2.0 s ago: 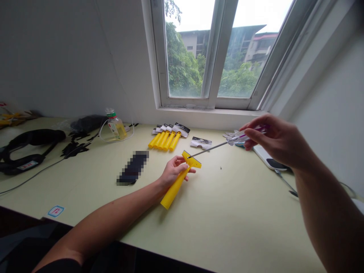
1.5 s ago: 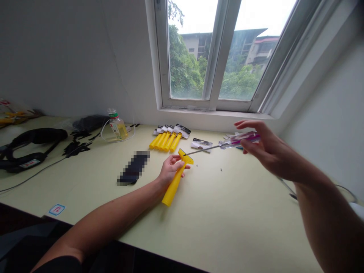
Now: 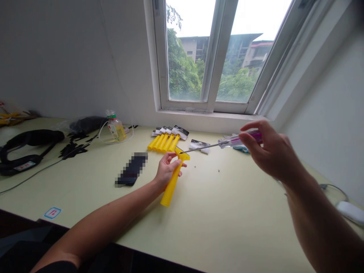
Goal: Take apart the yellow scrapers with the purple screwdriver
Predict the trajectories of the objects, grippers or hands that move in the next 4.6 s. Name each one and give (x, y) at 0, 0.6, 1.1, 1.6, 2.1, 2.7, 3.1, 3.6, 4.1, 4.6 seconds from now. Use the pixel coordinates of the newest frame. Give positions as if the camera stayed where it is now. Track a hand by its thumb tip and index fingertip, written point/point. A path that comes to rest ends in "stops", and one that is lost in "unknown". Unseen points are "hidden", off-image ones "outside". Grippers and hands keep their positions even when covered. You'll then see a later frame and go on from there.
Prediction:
purple screwdriver: (222, 144) (219, 143) (219, 143) (217, 143) (220, 144) (215, 143) (214, 144) (217, 145) (222, 142) (214, 144)
right hand: (239, 139)/(240, 129) (236, 145)/(234, 130) (237, 143)/(235, 127) (233, 144)/(232, 128) (239, 135)/(241, 122) (231, 141)/(232, 128) (228, 146)/(228, 129) (232, 131)/(238, 145) (243, 127)/(242, 134) (230, 142)/(229, 138)

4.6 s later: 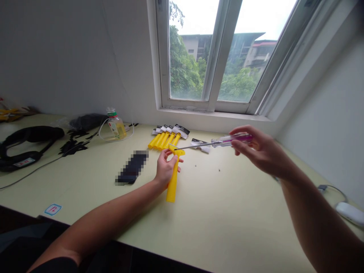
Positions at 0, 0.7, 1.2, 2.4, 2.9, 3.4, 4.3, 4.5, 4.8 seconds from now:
yellow scraper: (173, 174) (173, 178) (173, 178) (180, 179) (182, 186) (182, 187) (187, 176) stops
purple screwdriver: (216, 143) (242, 137) (235, 158) hidden (236, 158) stops
small metal nut: (196, 165) (196, 165) (196, 165) (207, 149) hidden hidden hidden hidden hidden
left hand: (179, 154)/(174, 151) (180, 154)/(175, 153) (178, 152)/(174, 156) (190, 163)/(185, 156) (199, 178)/(197, 164) (198, 178)/(198, 166) (198, 179)/(196, 158) (194, 179)/(200, 163) (193, 178)/(196, 162)
right hand: (232, 142)/(231, 137) (246, 136)/(252, 135) (234, 160)/(235, 159) (207, 150)/(207, 152) (197, 163)/(198, 165) (198, 162)/(199, 162) (195, 160)/(197, 160) (194, 158)/(195, 161) (222, 166)/(221, 165)

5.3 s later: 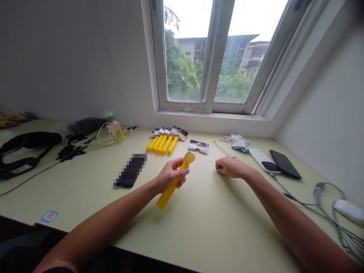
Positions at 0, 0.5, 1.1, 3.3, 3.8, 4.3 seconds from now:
black smartphone: (285, 164) (285, 164) (285, 164) hidden (274, 163) (272, 166)
small metal screw: (217, 171) (201, 162) (196, 163) hidden hidden hidden
right hand: (222, 172)/(222, 174) (202, 163)/(202, 164) (198, 164)/(197, 166) unknown

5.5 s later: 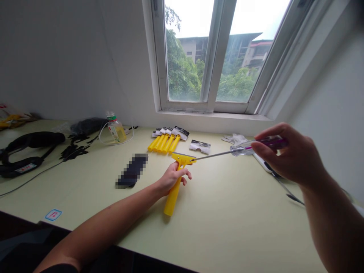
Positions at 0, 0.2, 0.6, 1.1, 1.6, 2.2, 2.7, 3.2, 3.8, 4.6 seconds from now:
yellow scraper: (175, 186) (175, 186) (175, 185) (176, 185) (174, 185) (176, 185) (175, 186) (174, 185) (172, 182) (166, 168)
purple screwdriver: (236, 150) (235, 150) (236, 150) (236, 150) (238, 148) (239, 150) (235, 154) (231, 155) (229, 163) (218, 146)
left hand: (191, 171)/(192, 163) (190, 171)/(192, 163) (191, 171)/(191, 163) (191, 172)/(192, 165) (188, 171)/(193, 165) (189, 172)/(193, 166) (190, 174)/(191, 167) (189, 171)/(189, 164) (186, 169)/(188, 160) (174, 154)/(172, 156)
right hand: (250, 145)/(260, 141) (249, 145)/(259, 142) (250, 145)/(260, 141) (249, 145)/(259, 141) (254, 140)/(264, 138) (254, 143)/(263, 140) (253, 153)/(260, 144) (248, 157)/(258, 151) (257, 178)/(251, 165) (241, 147)/(237, 141)

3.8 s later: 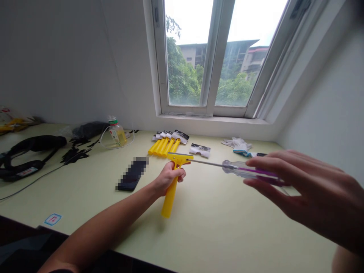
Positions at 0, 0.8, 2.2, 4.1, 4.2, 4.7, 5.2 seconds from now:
yellow scraper: (172, 186) (166, 172) (174, 187) (167, 181) (166, 180) (172, 184) (172, 184)
purple screwdriver: (229, 167) (218, 150) (232, 170) (231, 156) (229, 153) (232, 143) (232, 151)
left hand: (186, 172)/(188, 164) (175, 158)/(172, 159) (185, 170)/(182, 165) (176, 160)/(178, 157) (174, 159)/(178, 156) (183, 166)/(184, 166) (184, 169)/(184, 169)
right hand: (254, 182)/(248, 169) (239, 151)/(236, 145) (253, 173)/(247, 169) (264, 164)/(257, 160) (262, 161)/(256, 158) (252, 142)/(253, 139) (252, 148)/(252, 146)

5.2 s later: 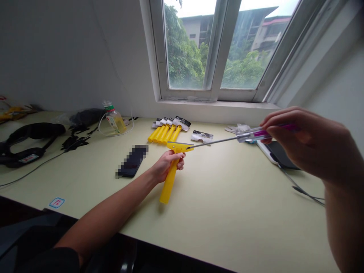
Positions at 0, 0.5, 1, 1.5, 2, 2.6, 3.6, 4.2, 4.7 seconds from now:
purple screwdriver: (241, 137) (236, 140) (233, 142) (228, 145) (221, 141) (218, 137) (217, 139) (220, 138) (221, 141)
left hand: (185, 157)/(184, 157) (186, 157)/(184, 158) (187, 156)/(183, 156) (184, 152)/(179, 155) (177, 149)/(174, 151) stops
right hand: (266, 133)/(267, 130) (259, 137)/(260, 134) (256, 139)/(255, 138) (251, 151)/(247, 133) (240, 147)/(239, 129) (236, 142)/(237, 121) (236, 143)/(237, 125) (236, 141)/(240, 120) (236, 140)/(237, 125)

